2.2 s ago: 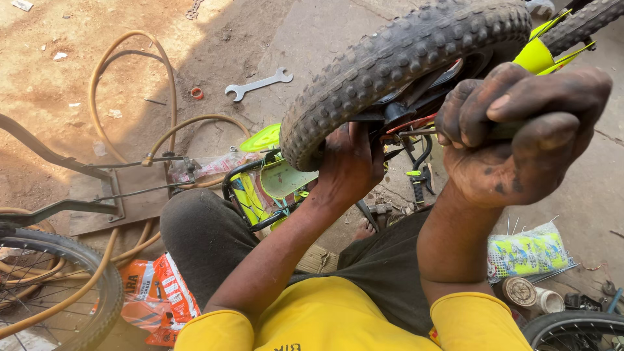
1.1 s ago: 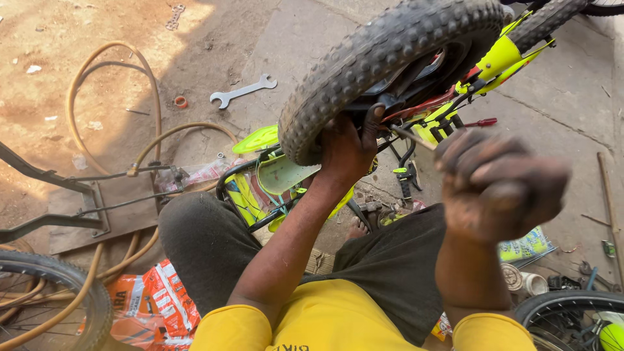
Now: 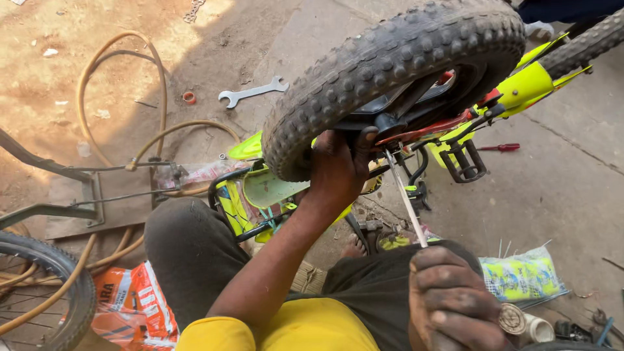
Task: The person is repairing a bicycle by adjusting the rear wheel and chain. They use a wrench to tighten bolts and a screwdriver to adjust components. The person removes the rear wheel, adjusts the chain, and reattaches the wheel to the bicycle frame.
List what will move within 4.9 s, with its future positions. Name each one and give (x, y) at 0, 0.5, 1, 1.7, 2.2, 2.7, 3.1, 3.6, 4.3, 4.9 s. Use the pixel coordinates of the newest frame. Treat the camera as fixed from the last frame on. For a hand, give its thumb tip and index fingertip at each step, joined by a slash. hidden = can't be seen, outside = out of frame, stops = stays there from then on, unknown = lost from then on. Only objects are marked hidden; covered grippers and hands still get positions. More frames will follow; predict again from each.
red and neon-yellow child's bicycle: (395, 127) (389, 113) (388, 108) (386, 114) (380, 114) (388, 117) (386, 112) (384, 115) (381, 113) (385, 123)
long green-handled screwdriver: (417, 229) (501, 234) (482, 205) (440, 146) (443, 136) (521, 167) (416, 166) (392, 174) (370, 215) (395, 220)
small metal bracket: hidden hidden hidden hidden hidden hidden (392, 137) (380, 139) (428, 164) (455, 189)
left hand: (374, 136)/(362, 137) (367, 131)/(360, 120) (374, 152)/(364, 115) (382, 148)/(367, 118) (378, 145)/(358, 116) (365, 150)/(354, 120) (359, 147)/(356, 121) (357, 145)/(354, 123) (360, 138)/(351, 106) (361, 134)/(350, 111)
right hand: (433, 337)/(443, 318) outside/(550, 317) unknown

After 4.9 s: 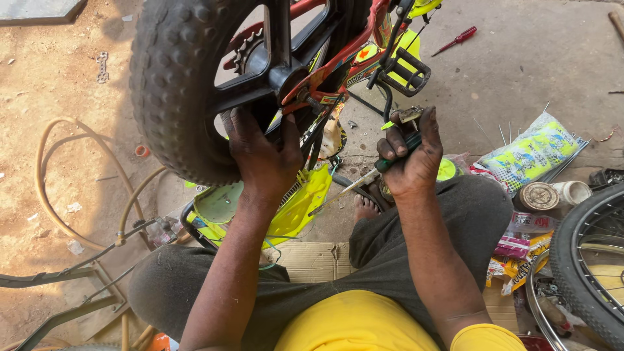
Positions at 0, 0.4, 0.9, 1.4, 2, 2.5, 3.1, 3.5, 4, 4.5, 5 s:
red and neon-yellow child's bicycle: (302, 93) (296, 93) (293, 113) (302, 96) (300, 79) (300, 84) (300, 86) (262, 94) (301, 82) (268, 135) (283, 87)
long green-handled screwdriver: (377, 171) (382, 152) (368, 181) (321, 232) stops
small metal bracket: (409, 116) (394, 122) hidden hidden hidden hidden hidden hidden hidden hidden hidden
long ring spanner: hidden hidden hidden hidden hidden hidden hidden (387, 151) (377, 138) (355, 158) hidden
left hand: (287, 117)/(262, 101) (286, 115)/(259, 101) (289, 111)/(269, 96) (290, 108)/(270, 99) (294, 105)/(271, 87) (290, 124)/(267, 93) (301, 156)/(275, 122) (116, 160)/(112, 155) (176, 121)/(216, 101) (184, 120)/(171, 105) (322, 175)/(320, 155)
right hand: (438, 110)/(412, 117) (409, 117)/(398, 126) (387, 145)/(385, 147) (314, 190)/(315, 178) (320, 195)/(317, 186) (335, 194)/(333, 190) (361, 139)/(364, 141) (393, 159)/(393, 148) (376, 133)/(374, 135) (355, 149)/(352, 144) (327, 181)/(326, 179)

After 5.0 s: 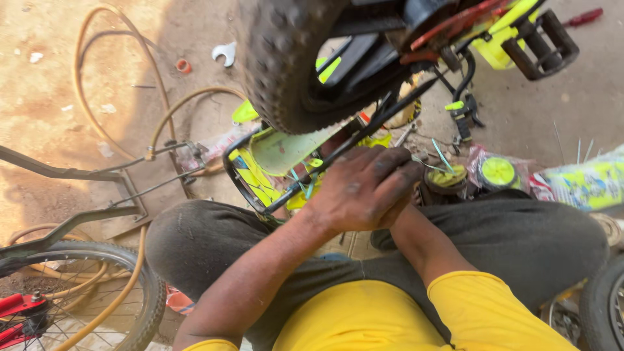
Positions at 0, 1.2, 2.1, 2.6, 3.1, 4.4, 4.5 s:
red and neon-yellow child's bicycle: (395, 59) (395, 59) (466, 101) (491, 128) (524, 134) (514, 111) (514, 107)
small open-ended wrench: (403, 138) (407, 141) (353, 82) (416, 145) (458, 70) (443, 53) (457, 36)
left hand: (408, 186)/(419, 165) (395, 163)/(393, 136) (339, 100)/(350, 97) (406, 161)/(408, 154) (443, 87)/(453, 70) (452, 51)/(461, 62) (459, 45)/(469, 58)
right hand: (372, 157)/(370, 155) (415, 146)/(411, 127) (468, 140)/(485, 142) (511, 125)/(523, 123) (547, 159)/(564, 154) (529, 172)/(550, 153) (528, 171)/(549, 151)

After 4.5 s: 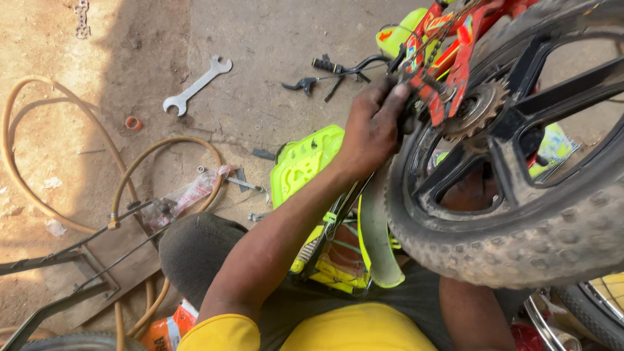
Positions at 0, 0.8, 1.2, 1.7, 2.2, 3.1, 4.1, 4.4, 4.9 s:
red and neon-yellow child's bicycle: (458, 127) (464, 126) (464, 122) (466, 119) (467, 120) (463, 116) (472, 112) stops
small open-ended wrench: (400, 78) (382, 92) (387, 86) (384, 100) (401, 83) (394, 94) (392, 93) (390, 99) (396, 91)
left hand: (403, 84)/(411, 92) (381, 93)/(396, 84) (382, 92)/(387, 82) (382, 103)/(381, 103) (387, 93)/(384, 87) (394, 102)/(394, 94) (382, 98)/(393, 84) stops
right hand: (475, 169)/(483, 152) (473, 174)/(482, 150) (475, 175)/(484, 147) (476, 178)/(485, 145) (473, 173)/(483, 135) (477, 123)/(443, 82) (475, 127)/(464, 99) (483, 129)/(459, 95) (508, 108)/(452, 75)

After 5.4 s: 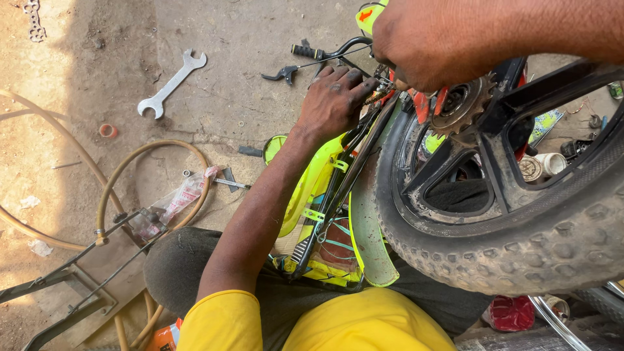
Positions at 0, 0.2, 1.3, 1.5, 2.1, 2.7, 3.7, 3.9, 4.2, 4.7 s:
red and neon-yellow child's bicycle: (444, 122) (442, 125) (436, 126) (433, 126) (437, 128) (439, 124) (440, 121) (441, 124) (436, 123) (411, 114)
small open-ended wrench: (374, 83) (374, 83) (350, 92) (348, 88) (356, 93) (360, 91) hidden hidden hidden hidden
left hand: (361, 98)/(372, 81) (360, 98)/(374, 79) (375, 95)/(372, 99) (372, 91)/(373, 98) (383, 101)/(380, 99) (380, 89)/(382, 94) (410, 118)/(378, 64) (405, 115)/(379, 68) (394, 114)/(379, 73) (340, 63)/(332, 50)
right hand: (422, 80)/(420, 62) (425, 79)/(422, 64) (404, 83)/(401, 61) (410, 84)/(404, 63) (425, 89)/(411, 78) (415, 87)/(410, 62) (395, 85)/(401, 56) (406, 86)/(403, 62) (394, 94)/(401, 68) outside

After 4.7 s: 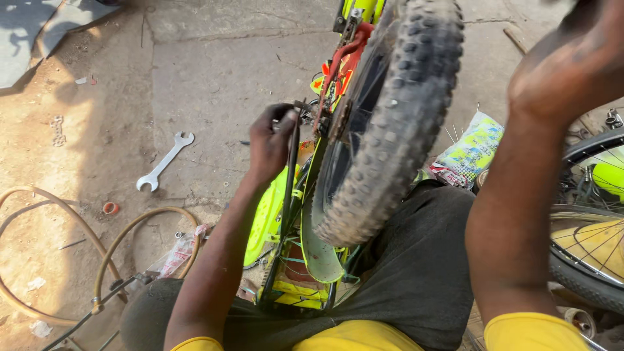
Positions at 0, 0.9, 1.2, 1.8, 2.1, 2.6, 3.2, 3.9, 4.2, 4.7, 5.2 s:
red and neon-yellow child's bicycle: (351, 141) (344, 129) (352, 124) (348, 130) (343, 137) (335, 139) (341, 111) (341, 106) (343, 113) stops
long ring spanner: hidden hidden hidden hidden hidden hidden hidden (362, 155) (371, 156) (344, 158) (334, 163)
small open-ended wrench: hidden hidden hidden (399, 182) (396, 137) hidden hidden hidden hidden hidden hidden
left hand: (297, 112)/(293, 105) (296, 157)/(290, 148) (350, 276)/(343, 263) (427, 187)/(420, 152) (366, 169)/(350, 155) (351, 160)/(329, 132) (361, 176)/(336, 143) (355, 160)/(330, 124) (357, 163)/(335, 128) (360, 166)/(339, 130) (361, 169)/(342, 132)
right hand: outside (377, 110)/(364, 117) (403, 114)/(392, 118) (380, 187)/(373, 178) (382, 142)/(375, 146) (346, 177)/(346, 180) (325, 188)/(326, 193) (353, 162)/(349, 161) (371, 157)/(362, 154) (354, 163)/(338, 171) (335, 186)/(320, 189)

